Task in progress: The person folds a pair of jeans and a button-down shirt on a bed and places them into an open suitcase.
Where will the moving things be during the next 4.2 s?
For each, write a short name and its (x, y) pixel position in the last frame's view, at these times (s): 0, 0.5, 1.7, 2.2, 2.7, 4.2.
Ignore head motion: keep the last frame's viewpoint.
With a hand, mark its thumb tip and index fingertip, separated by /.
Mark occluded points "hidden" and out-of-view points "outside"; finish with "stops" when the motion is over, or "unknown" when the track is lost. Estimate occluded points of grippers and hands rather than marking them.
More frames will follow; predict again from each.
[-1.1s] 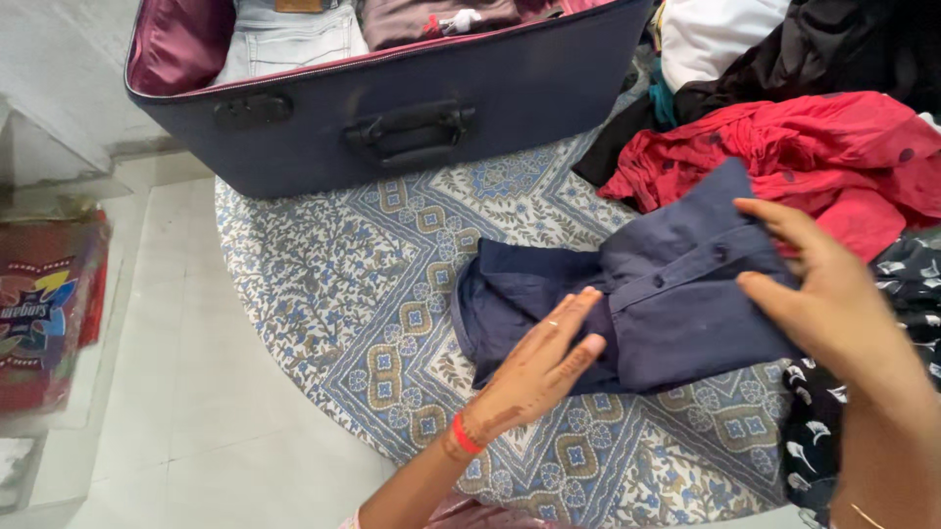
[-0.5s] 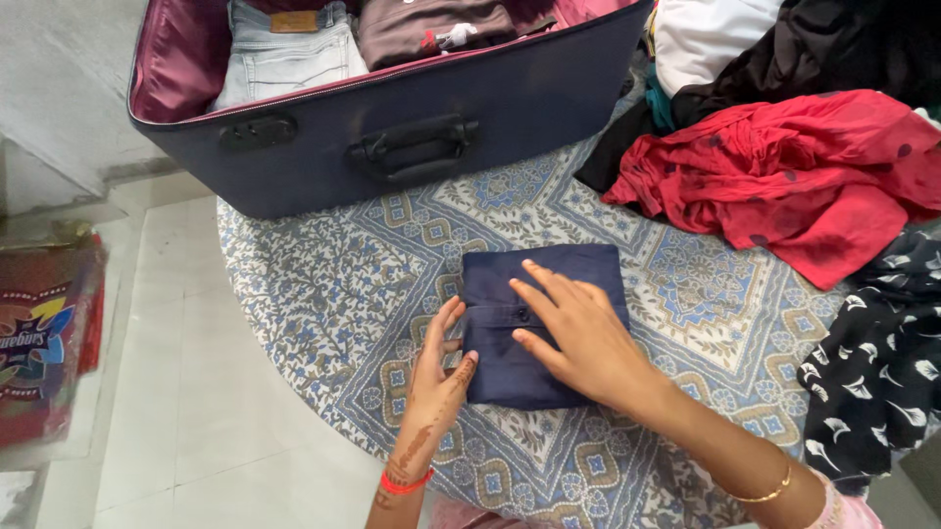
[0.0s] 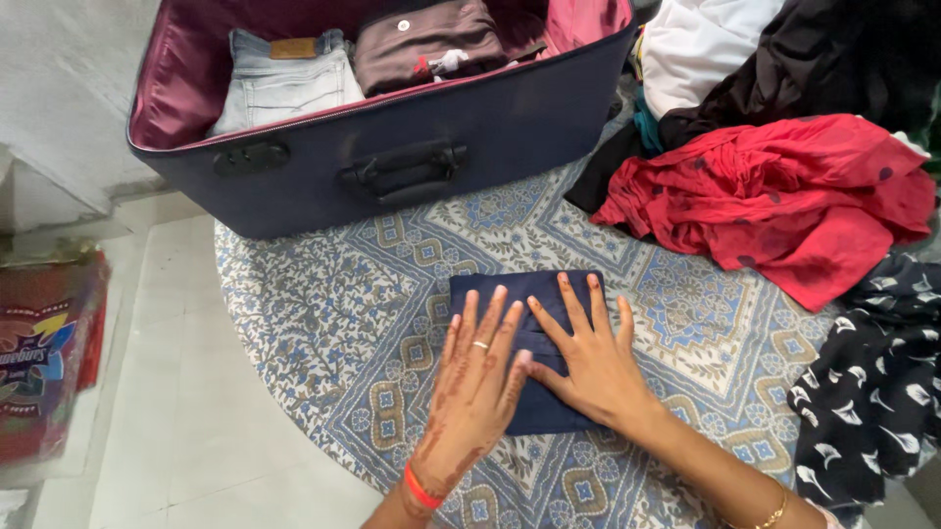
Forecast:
navy button-down shirt: (526, 350) (544, 357) (517, 339) (529, 348) (526, 338) (522, 78)
left hand: (525, 360)/(512, 307) (543, 373)/(521, 313) (472, 353)/(435, 306) (473, 338)/(439, 299) (486, 349)/(461, 290) (498, 126)/(495, 73)
right hand: (527, 368)/(534, 302) (564, 349)/(603, 285) (539, 400)/(526, 335) (579, 327)/(603, 294) (565, 331)/(584, 293) (573, 80)/(576, 61)

